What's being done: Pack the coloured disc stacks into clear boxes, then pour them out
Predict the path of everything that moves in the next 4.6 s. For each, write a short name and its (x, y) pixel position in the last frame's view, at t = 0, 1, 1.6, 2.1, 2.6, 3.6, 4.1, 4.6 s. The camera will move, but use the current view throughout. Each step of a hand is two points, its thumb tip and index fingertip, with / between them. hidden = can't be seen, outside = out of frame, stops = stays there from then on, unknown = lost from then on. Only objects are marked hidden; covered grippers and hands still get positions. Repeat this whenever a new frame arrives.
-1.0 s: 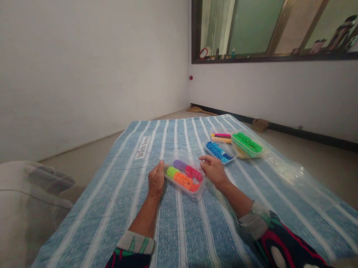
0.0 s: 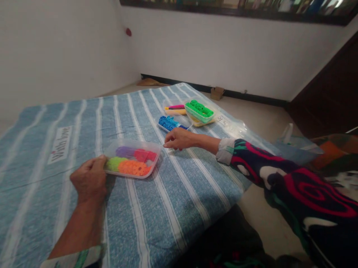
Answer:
clear box of green discs: (200, 112) (200, 112) (200, 112) (200, 112) (192, 112) (198, 147) stops
right hand: (165, 146)/(168, 149) (175, 153)/(174, 156) (161, 158)/(162, 159) (166, 147)/(168, 148) (195, 119)/(197, 119) (210, 155)/(211, 161) (211, 154)/(213, 159) (219, 141)/(220, 140)

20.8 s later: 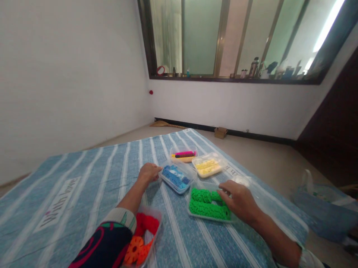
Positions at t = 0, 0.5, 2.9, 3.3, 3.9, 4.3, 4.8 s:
clear plastic box for mixed-colour discs: (143, 237) (143, 237) (143, 237) outside outside (91, 254) (115, 214)
clear plastic lid: (177, 176) (187, 157) hidden hidden hidden hidden hidden
clear plastic lid: (209, 164) (209, 164) (243, 163) (255, 199) (252, 207) stops
bunch of mixed-colour discs: (140, 238) (140, 238) (140, 238) (122, 261) outside (101, 242) (117, 213)
left hand: (162, 168)/(159, 175) (174, 157)/(172, 161) unknown
right hand: (220, 190)/(218, 191) (221, 171)/(223, 165) (259, 169)/(260, 172) (262, 187)/(261, 189) (148, 240)/(156, 211) (141, 218)/(161, 191) (156, 181)/(165, 174)

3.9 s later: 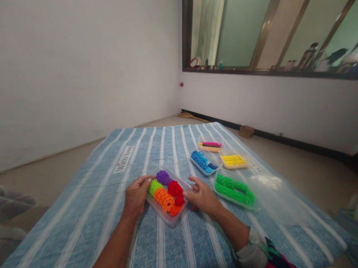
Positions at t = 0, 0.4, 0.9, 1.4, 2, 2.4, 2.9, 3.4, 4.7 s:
clear plastic box for mixed-colour discs: (167, 197) (171, 176) (175, 164) (184, 157) (207, 145) (212, 142) (264, 156) (273, 186) (280, 192)
bunch of mixed-colour discs: (167, 194) (170, 174) (174, 163) (182, 157) (204, 157) (208, 161) (206, 158) stops
left hand: (153, 179)/(155, 177) (158, 170)/(158, 169) (164, 163)/(167, 163) (167, 162)/(169, 162) (195, 146)/(196, 146) (195, 147)/(199, 150) (192, 148)/(193, 147) (201, 192)/(201, 179) (220, 182)/(218, 173)
right hand: (183, 194)/(187, 178) (180, 177)/(191, 165) (190, 155)/(195, 153) (197, 149)/(202, 143) (216, 146)/(214, 134) (219, 147)/(217, 135) (275, 160)/(280, 157) (295, 186)/(302, 188) (310, 196)/(311, 193)

